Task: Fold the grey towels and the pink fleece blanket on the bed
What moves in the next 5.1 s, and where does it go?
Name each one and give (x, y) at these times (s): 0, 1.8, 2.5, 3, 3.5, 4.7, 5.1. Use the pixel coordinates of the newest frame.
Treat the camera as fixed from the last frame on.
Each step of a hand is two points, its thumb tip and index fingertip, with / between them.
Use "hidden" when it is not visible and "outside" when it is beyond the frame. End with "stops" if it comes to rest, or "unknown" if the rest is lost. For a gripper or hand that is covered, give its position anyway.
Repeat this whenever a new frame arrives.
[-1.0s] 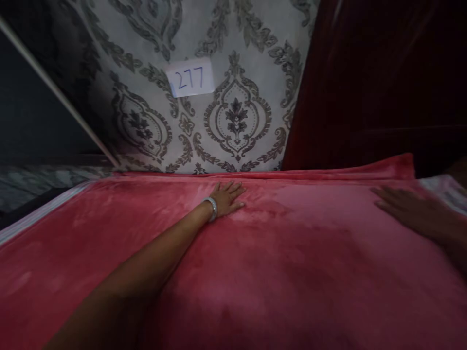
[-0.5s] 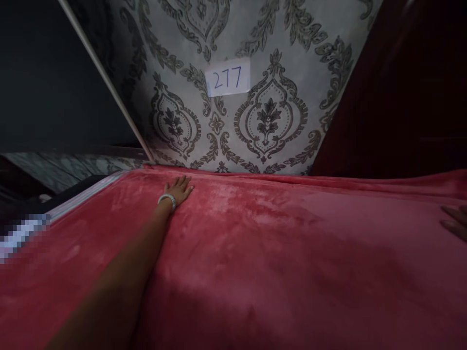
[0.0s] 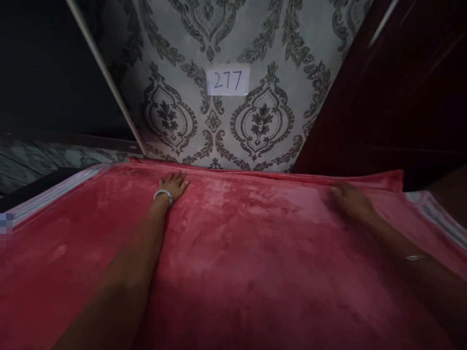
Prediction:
right hand: (333, 187)/(331, 182) (247, 240)/(246, 215) (461, 262)/(454, 246) (272, 314)/(267, 271) outside outside (334, 323)/(328, 281)

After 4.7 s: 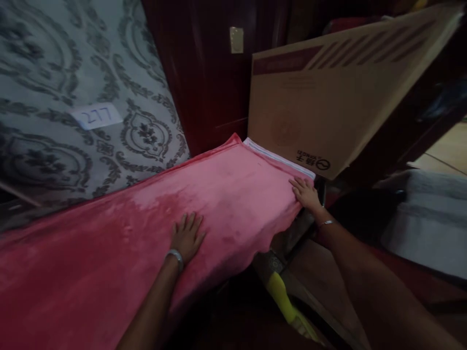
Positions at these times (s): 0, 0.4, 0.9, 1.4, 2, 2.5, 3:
left hand: (201, 231)/(200, 217) (204, 234)/(201, 218) (192, 239)/(194, 223) (83, 283)/(77, 272) (88, 282)/(82, 270) (84, 283)/(81, 271) (82, 280)/(79, 270)
right hand: (293, 187)/(288, 180) (225, 210)/(220, 198) (225, 214)/(221, 204) (158, 244)/(158, 227) (199, 218)/(201, 204) (117, 252)/(118, 238) (193, 204)/(194, 193)

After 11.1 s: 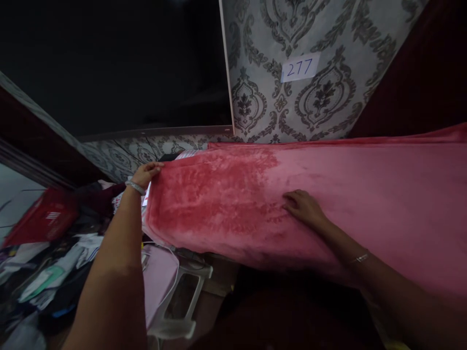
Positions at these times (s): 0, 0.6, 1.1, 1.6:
left hand: (164, 167)/(162, 166) (141, 157)/(136, 153) (139, 159)/(138, 153) (143, 171)/(149, 162)
right hand: (284, 204)/(282, 198) (276, 202)/(279, 185) (277, 198)/(276, 193) (294, 185)/(292, 187)

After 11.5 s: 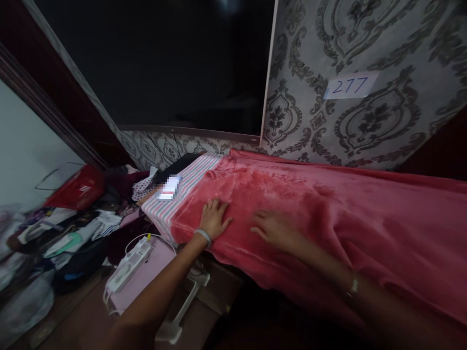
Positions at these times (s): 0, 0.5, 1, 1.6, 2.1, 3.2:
pink fleece blanket: (339, 231) (327, 222) (329, 219) (325, 217) (317, 214) (329, 221)
left hand: (231, 217)/(229, 204) (206, 183)/(209, 183) (219, 165)/(216, 170) (215, 161)/(216, 157) (207, 174)/(207, 174) (221, 174)/(223, 172)

